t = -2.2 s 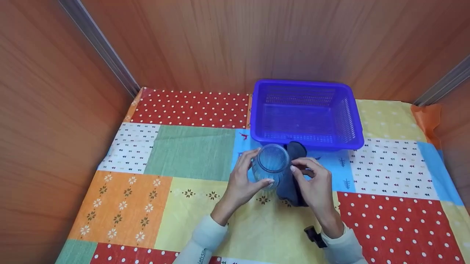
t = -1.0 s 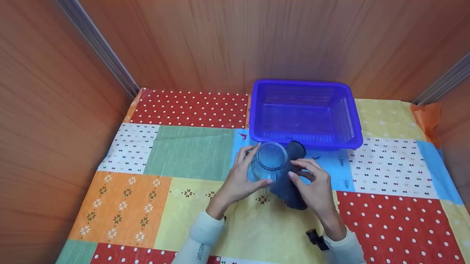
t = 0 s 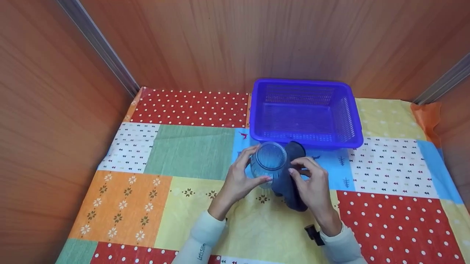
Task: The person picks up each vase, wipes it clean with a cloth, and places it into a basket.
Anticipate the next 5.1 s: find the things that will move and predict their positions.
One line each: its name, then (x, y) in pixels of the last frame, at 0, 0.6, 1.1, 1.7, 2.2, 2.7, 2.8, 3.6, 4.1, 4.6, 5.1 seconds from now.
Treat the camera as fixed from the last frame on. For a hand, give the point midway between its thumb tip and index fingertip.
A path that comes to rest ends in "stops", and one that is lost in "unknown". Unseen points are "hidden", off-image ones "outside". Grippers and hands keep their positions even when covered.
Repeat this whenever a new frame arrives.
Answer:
dark grey cloth: (290, 181) (288, 188) (286, 192) (288, 187) (290, 184) (291, 182) (291, 182) (286, 189) (285, 190) (288, 185) (290, 181)
right hand: (286, 167) (283, 177) (280, 181) (286, 173) (286, 166) (286, 166) (287, 167) (282, 180) (281, 180) (286, 173) (287, 166)

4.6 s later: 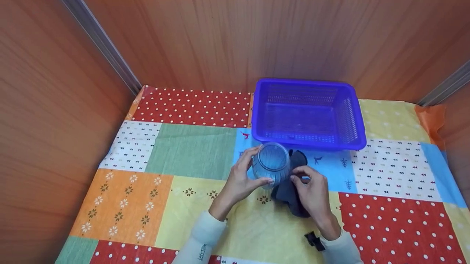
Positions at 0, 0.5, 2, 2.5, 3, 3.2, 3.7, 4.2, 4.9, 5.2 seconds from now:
right hand: (288, 174) (289, 167) (283, 179) (289, 171) (288, 164) (288, 166) (290, 172) (284, 179) (286, 177) (290, 170)

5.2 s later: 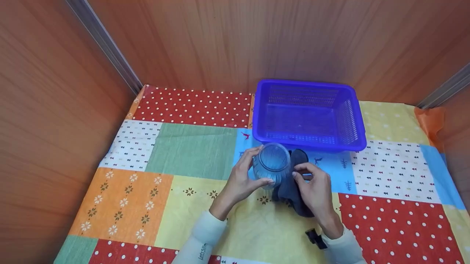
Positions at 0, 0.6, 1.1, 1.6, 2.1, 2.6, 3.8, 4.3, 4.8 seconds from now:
right hand: (291, 171) (288, 164) (290, 168) (284, 179) (282, 181) (288, 175) (289, 170) (284, 180) (281, 183)

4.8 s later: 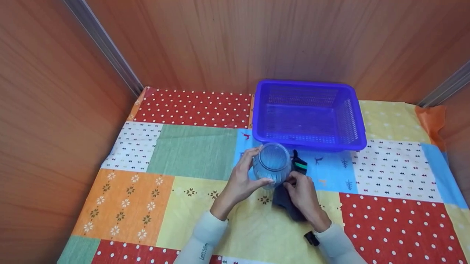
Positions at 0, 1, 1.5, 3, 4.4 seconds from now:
dark grey cloth: (287, 191) (293, 180) (294, 178) (290, 188) (293, 184)
right hand: (281, 183) (288, 164) (291, 165) (287, 177) (288, 168)

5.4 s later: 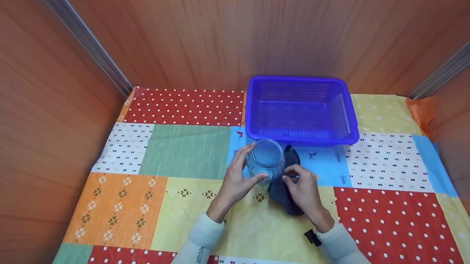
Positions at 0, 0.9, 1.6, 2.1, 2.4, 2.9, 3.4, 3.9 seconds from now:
right hand: (280, 175) (279, 177) (279, 165) (281, 170) (281, 173) (277, 180) (277, 180) (279, 168)

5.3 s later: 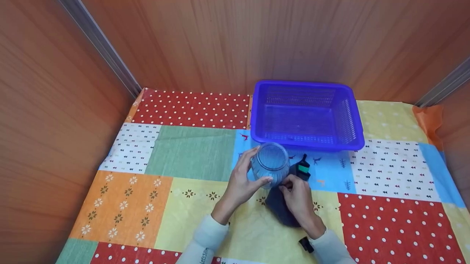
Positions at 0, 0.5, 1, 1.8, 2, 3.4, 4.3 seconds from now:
dark grey cloth: (283, 197) (285, 194) (288, 188) stops
right hand: (278, 186) (282, 182) (285, 174) (285, 173) (285, 175) stops

